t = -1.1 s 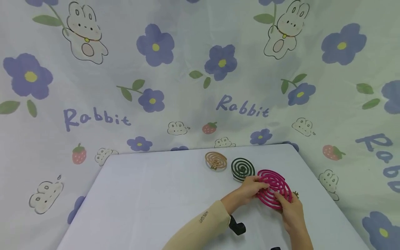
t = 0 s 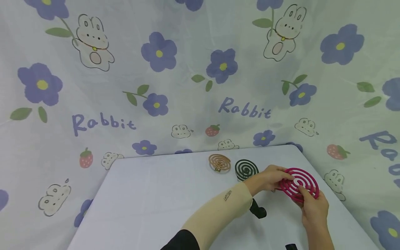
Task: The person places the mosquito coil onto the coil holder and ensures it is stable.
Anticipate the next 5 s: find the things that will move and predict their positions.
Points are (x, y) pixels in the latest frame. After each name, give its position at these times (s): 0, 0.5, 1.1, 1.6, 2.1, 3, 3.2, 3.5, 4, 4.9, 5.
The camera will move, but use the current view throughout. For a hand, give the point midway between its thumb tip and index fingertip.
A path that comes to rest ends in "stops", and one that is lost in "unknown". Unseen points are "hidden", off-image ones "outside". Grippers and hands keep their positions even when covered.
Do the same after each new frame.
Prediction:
pink mosquito coil: (299, 185) (304, 185) (309, 191) (308, 193) (308, 195) (303, 195) stops
left hand: (293, 178) (298, 176) (303, 185) (301, 189) (300, 191) (295, 191) stops
right hand: (306, 185) (312, 185) (317, 191) (314, 194) (313, 195) (309, 195) stops

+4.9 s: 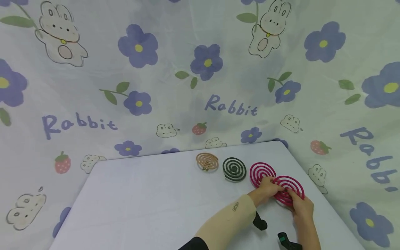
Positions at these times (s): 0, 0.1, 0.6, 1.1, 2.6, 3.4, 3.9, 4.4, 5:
right hand: (292, 192) (292, 192) (292, 191) (290, 192) (290, 193) (293, 193) (299, 196) (301, 201) (301, 198)

